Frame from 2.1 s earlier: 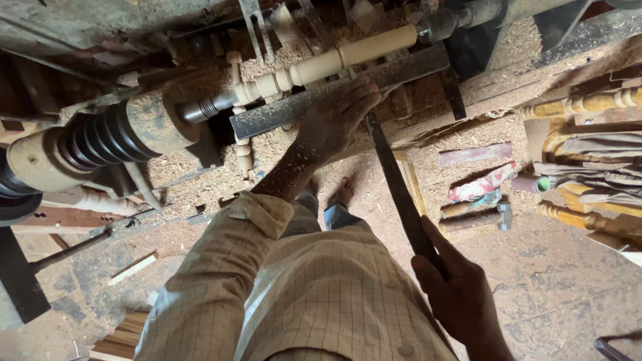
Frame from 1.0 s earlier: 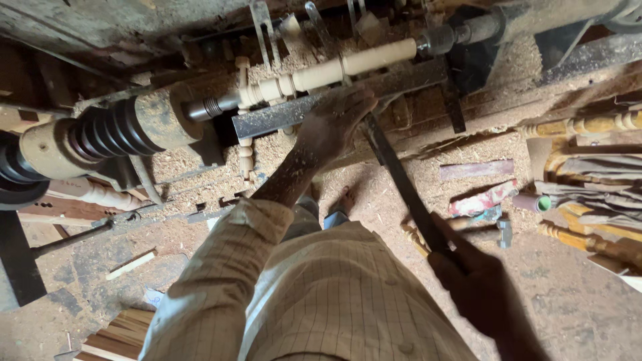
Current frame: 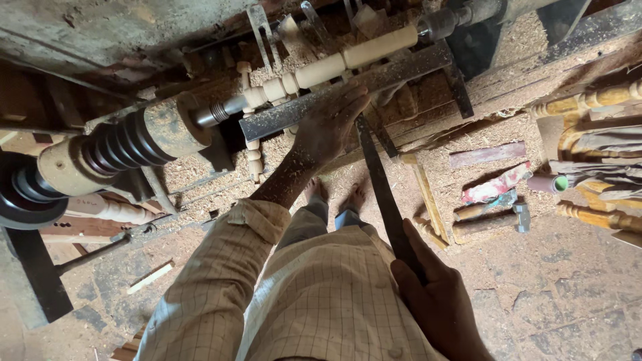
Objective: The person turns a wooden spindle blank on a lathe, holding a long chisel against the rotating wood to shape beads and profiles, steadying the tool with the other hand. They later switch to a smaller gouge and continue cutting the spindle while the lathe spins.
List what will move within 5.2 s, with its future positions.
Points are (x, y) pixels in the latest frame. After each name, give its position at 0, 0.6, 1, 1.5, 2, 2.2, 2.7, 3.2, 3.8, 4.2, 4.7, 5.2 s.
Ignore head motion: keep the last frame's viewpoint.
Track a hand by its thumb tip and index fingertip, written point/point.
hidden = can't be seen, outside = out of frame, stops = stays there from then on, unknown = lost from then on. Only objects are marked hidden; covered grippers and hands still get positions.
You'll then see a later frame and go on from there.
long dark metal chisel: (378, 180) (367, 183) (365, 181) (365, 182) (366, 180) (389, 181) (430, 159) (425, 156) (395, 171) (384, 173) (387, 179) (413, 165)
left hand: (355, 110)/(369, 99) (347, 113)/(367, 95) (350, 112)/(368, 99) (354, 113)/(369, 100) (349, 116)/(368, 101) (368, 111)/(379, 102) (379, 101)/(389, 85) (369, 96)/(383, 83) (360, 103)/(376, 92) (355, 105)/(371, 93) (358, 115)/(368, 102) (357, 109)/(369, 96)
right hand: (393, 262)/(411, 222) (371, 265)/(394, 227) (366, 269)/(391, 230) (365, 271)/(390, 233) (366, 268)/(391, 232) (404, 272)/(422, 235) (472, 232)/(474, 193) (471, 227)/(473, 187) (420, 259)/(433, 210) (396, 256)/(416, 212) (408, 265)/(426, 225) (465, 254)/(468, 206)

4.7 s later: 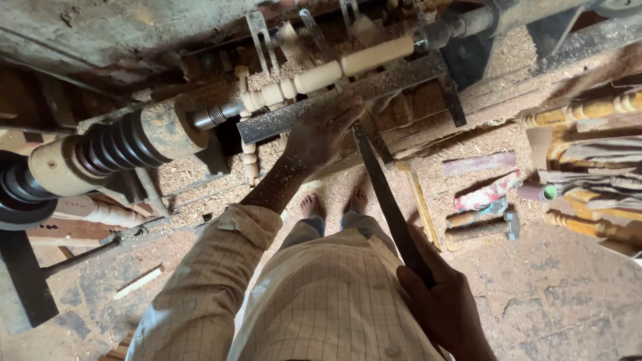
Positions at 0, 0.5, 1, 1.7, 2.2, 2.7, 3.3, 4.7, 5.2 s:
long dark metal chisel: (380, 187) (407, 173) (405, 169) (362, 186) (363, 186) (372, 186) (399, 176) (440, 142) (406, 172)
left hand: (353, 122)/(363, 110) (352, 116)/(364, 104) (357, 115)/(359, 102) (348, 119)/(366, 103) (352, 118)/(367, 102) (355, 119)/(366, 105) (356, 118)/(369, 104) (372, 108)/(369, 92) (357, 112)/(364, 100)
right hand: (400, 272)/(418, 232) (457, 262)/(459, 214) (455, 249)/(458, 205) (359, 278)/(389, 236) (356, 278)/(388, 236) (377, 280)/(402, 233) (439, 269)/(447, 219) (523, 204)/(510, 164) (460, 266)/(466, 220)

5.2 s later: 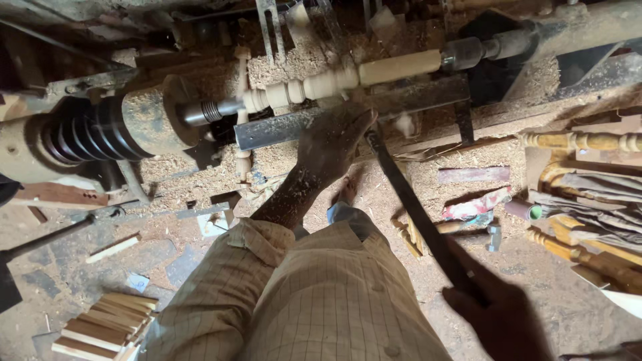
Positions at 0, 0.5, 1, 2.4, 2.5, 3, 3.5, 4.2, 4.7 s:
long dark metal chisel: (406, 195) (372, 210) (379, 208) (385, 196) (392, 193) (442, 165) (384, 201) (417, 188) (384, 199)
left hand: (363, 123)/(374, 114) (361, 126)/(379, 120) (362, 124)/(378, 118) (364, 118)/(381, 110) (364, 119)/(379, 111) (366, 112)/(371, 98) (355, 121)/(371, 111) (373, 122)/(381, 107) (361, 117)/(382, 110)
right hand: (445, 295)/(457, 248) (367, 302)/(398, 261) (376, 298)/(406, 255) (392, 288)/(416, 243) (404, 289)/(426, 240) (511, 236)/(500, 193) (399, 300)/(421, 250) (458, 283)/(470, 231) (393, 292)/(414, 246)

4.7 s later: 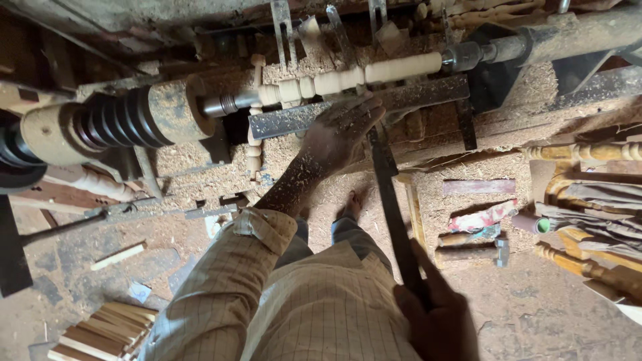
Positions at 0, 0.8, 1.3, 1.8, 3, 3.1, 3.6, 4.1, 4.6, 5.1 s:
long dark metal chisel: (388, 196) (436, 174) (417, 170) (431, 154) (400, 172) (399, 172) (420, 171) (403, 184) (400, 188) (423, 196)
left hand: (367, 119)/(386, 111) (378, 110)/(386, 99) (351, 121)/(363, 106) (358, 113)/(360, 99) (341, 118)/(352, 102) (341, 116)/(353, 100) (367, 107)/(368, 89) (361, 116)/(373, 108) (357, 113)/(368, 105) (392, 129)/(403, 119)
right hand: (396, 287)/(417, 243) (487, 245)/(484, 203) (467, 236)/(459, 192) (495, 203)/(486, 171) (451, 247)/(447, 200) (448, 248)/(446, 203) (471, 243)/(466, 200) (439, 273)/(445, 221) (434, 271)/(444, 232) (448, 277)/(457, 243)

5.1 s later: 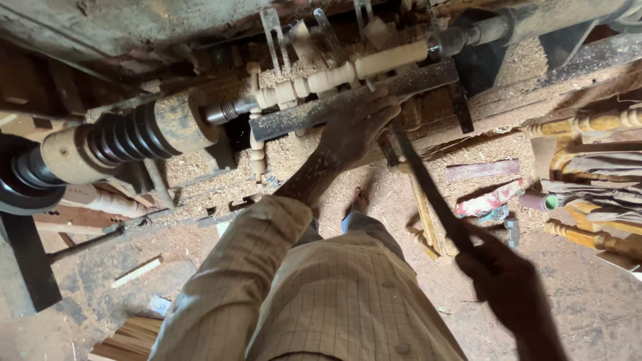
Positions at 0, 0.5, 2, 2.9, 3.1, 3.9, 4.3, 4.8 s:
long dark metal chisel: (424, 180) (457, 146) (441, 171) (419, 175) (418, 175) (433, 174) (469, 168) (496, 124)
left hand: (388, 120)/(397, 108) (397, 112)/(399, 93) (399, 132)/(403, 103) (411, 113)/(423, 99) (420, 110)/(428, 95) (430, 116)/(440, 107) (435, 127)/(442, 102) (421, 114)/(426, 89)
right hand: (456, 257)/(462, 223) (524, 201)/(521, 175) (483, 245)/(492, 216) (425, 262)/(448, 241) (411, 255)/(437, 237) (423, 257)/(455, 234) (503, 254)/(518, 217) (559, 173)/(543, 143)

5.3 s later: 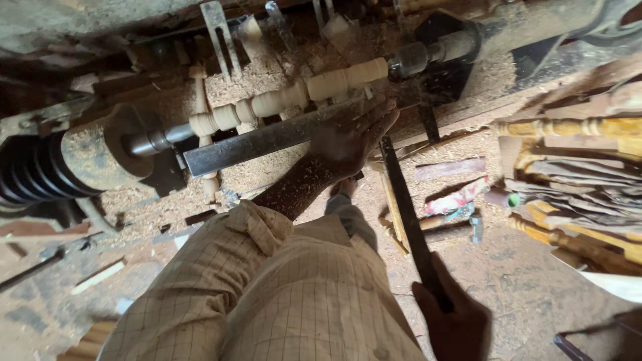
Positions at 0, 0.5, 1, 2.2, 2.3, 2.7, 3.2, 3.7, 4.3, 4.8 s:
long dark metal chisel: (403, 198) (385, 196) (439, 184) (392, 197) (393, 195) (426, 181) (406, 188) (376, 208) (413, 196) (445, 155)
left hand: (387, 128)/(389, 108) (394, 124)/(402, 107) (395, 119)/(402, 106) (380, 105)/(397, 92) (385, 117)/(390, 99) (371, 135)/(382, 118) (355, 128)/(367, 114) (369, 131)/(378, 111) (377, 130)/(385, 117) (364, 126)/(368, 111)
right hand: (414, 287)/(437, 256) (369, 284)/(398, 257) (479, 272)/(494, 236) (386, 284)/(414, 253) (386, 283)/(412, 251) (476, 262)/(481, 221) (449, 271)/(461, 233) (374, 297)/(400, 265) (442, 283)/(458, 241) (508, 209)/(494, 172)

